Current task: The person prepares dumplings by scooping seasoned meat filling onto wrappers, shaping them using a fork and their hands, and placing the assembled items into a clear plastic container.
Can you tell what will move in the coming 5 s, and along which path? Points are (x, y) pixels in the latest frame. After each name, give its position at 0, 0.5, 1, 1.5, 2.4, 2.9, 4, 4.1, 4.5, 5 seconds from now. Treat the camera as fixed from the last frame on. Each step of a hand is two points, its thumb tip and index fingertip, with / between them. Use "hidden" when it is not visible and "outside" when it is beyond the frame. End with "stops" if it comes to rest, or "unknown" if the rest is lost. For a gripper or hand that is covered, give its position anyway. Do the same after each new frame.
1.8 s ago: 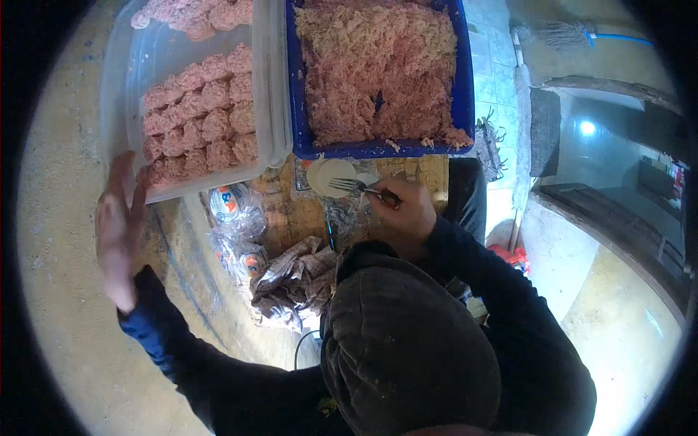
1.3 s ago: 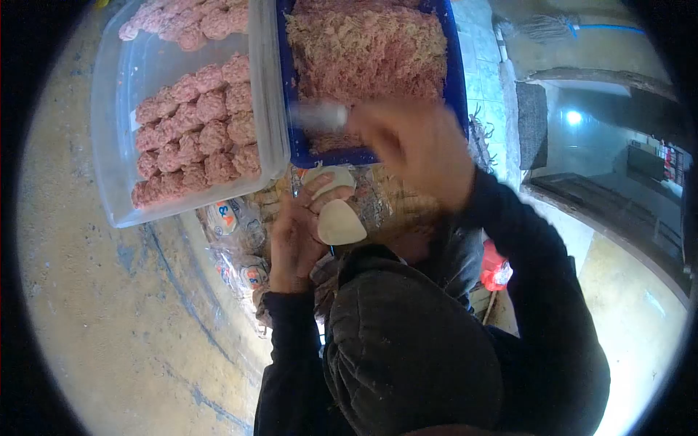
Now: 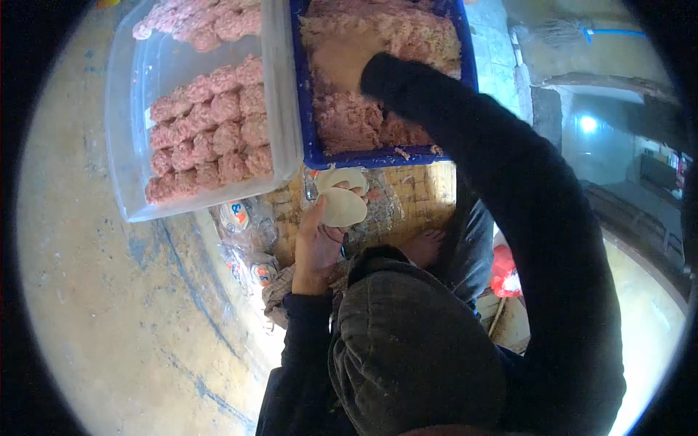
metal fork: hidden hidden hidden (402, 154) (411, 182) (420, 180) (387, 172) (405, 196) (424, 189) (424, 185)
round dumpling wrapper with meat filling: (342, 208) (341, 206) (341, 202) (356, 169) (359, 161) (356, 177) (351, 164) (356, 182) (344, 178) (334, 179)
left hand: (318, 197)/(342, 184) (316, 196)/(343, 184) (319, 192)/(342, 178) (331, 159)/(354, 143) (361, 154)/(375, 127) (347, 163)/(368, 138) (310, 160)/(351, 133) (314, 166)/(353, 133) (368, 205)/(361, 166) (383, 183)/(356, 167)
right hand: (334, 65)/(331, 62) (342, 77)/(342, 64) (329, 105)/(339, 95) (421, 174)/(407, 153) (429, 186)/(419, 171) (438, 196)/(438, 187) (406, 186)/(408, 186) (426, 200)/(428, 199) (443, 195)/(447, 197) (431, 187)/(430, 188)

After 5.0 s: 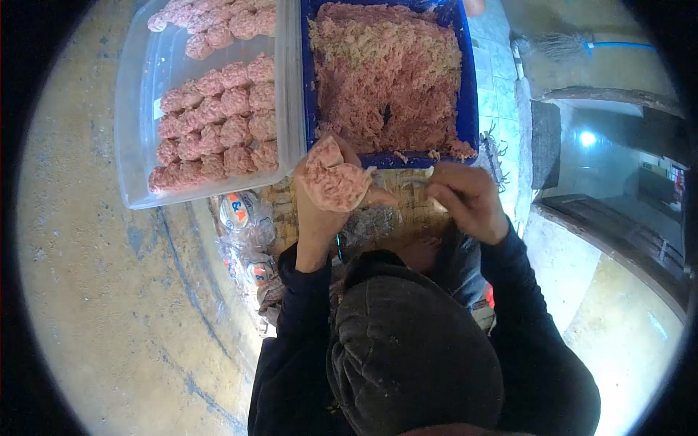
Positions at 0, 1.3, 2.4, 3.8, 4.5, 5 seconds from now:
metal fork: (423, 185) (430, 168) (422, 194) (473, 173) (416, 199) (419, 184)
round dumpling wrapper with meat filling: (335, 180) (332, 166) (353, 177) (365, 164) (372, 186) (354, 169)
left hand: (383, 183)/(358, 166) (385, 183)/(381, 158) (388, 181)/(373, 168) (404, 163)/(378, 121) (399, 193)/(389, 179) (381, 178)/(369, 158)
right hand: (429, 187)/(428, 189) (450, 187)/(448, 183) (437, 198)/(444, 202) (483, 200)/(478, 167) (428, 213)/(427, 199) (435, 198)/(442, 192)

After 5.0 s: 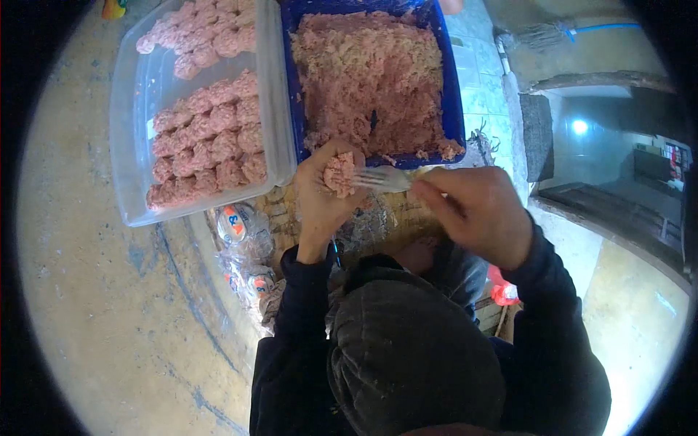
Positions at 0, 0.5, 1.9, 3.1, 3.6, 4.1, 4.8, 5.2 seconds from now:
metal fork: (404, 182) (404, 173) (416, 190) (465, 165) (395, 196) (396, 196) (429, 181) (417, 187)
round dumpling wrapper with meat filling: (341, 174) (376, 193) (346, 176) (351, 174) (356, 185) (355, 187) (372, 179) (358, 173)
left hand: (369, 181)/(355, 162) (390, 185)/(375, 169) (396, 197)/(375, 182) (392, 181)/(375, 166) (387, 194)/(370, 186) (388, 204)/(368, 194) (408, 197)/(402, 157) (390, 185)/(376, 171)
right hand: (420, 194)/(428, 188) (422, 188)/(422, 179) (432, 201)/(437, 199) (491, 202)/(481, 176) (425, 208)/(426, 195) (429, 208)/(429, 197) (455, 189)/(455, 184) (437, 201)/(436, 194)

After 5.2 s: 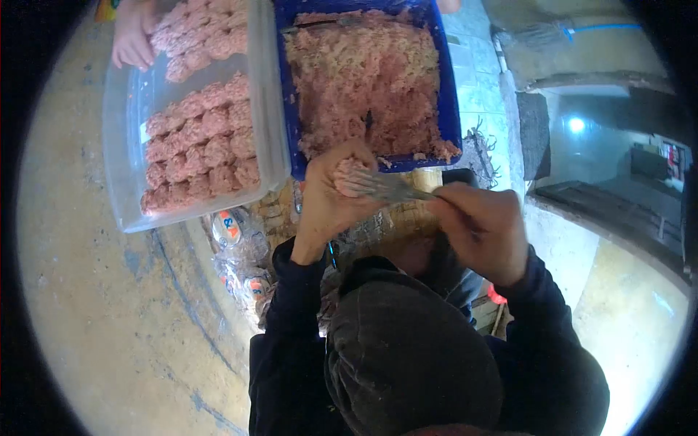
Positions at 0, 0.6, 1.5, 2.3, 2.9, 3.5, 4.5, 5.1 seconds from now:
metal fork: (412, 193) (469, 182) (416, 183) (378, 210) (366, 210) (371, 204) (364, 213) (363, 218)
round dumpling wrapper with meat filling: (352, 178) (340, 186) (139, 211) (132, 204) (140, 205) stops
left hand: (385, 190)/(371, 176) (388, 189)/(374, 156) (151, 242)/(141, 189) (132, 226)/(137, 205) (140, 220)/(139, 191) (143, 227)/(144, 198) (128, 214)/(139, 187) (135, 218)/(145, 192)
right hand: (433, 208)/(432, 200) (473, 201)/(476, 188) (436, 203)/(437, 196) (398, 222)/(401, 215) (388, 222)/(387, 215) (392, 214)/(388, 207) (386, 219)/(373, 206) (386, 228)/(381, 218)

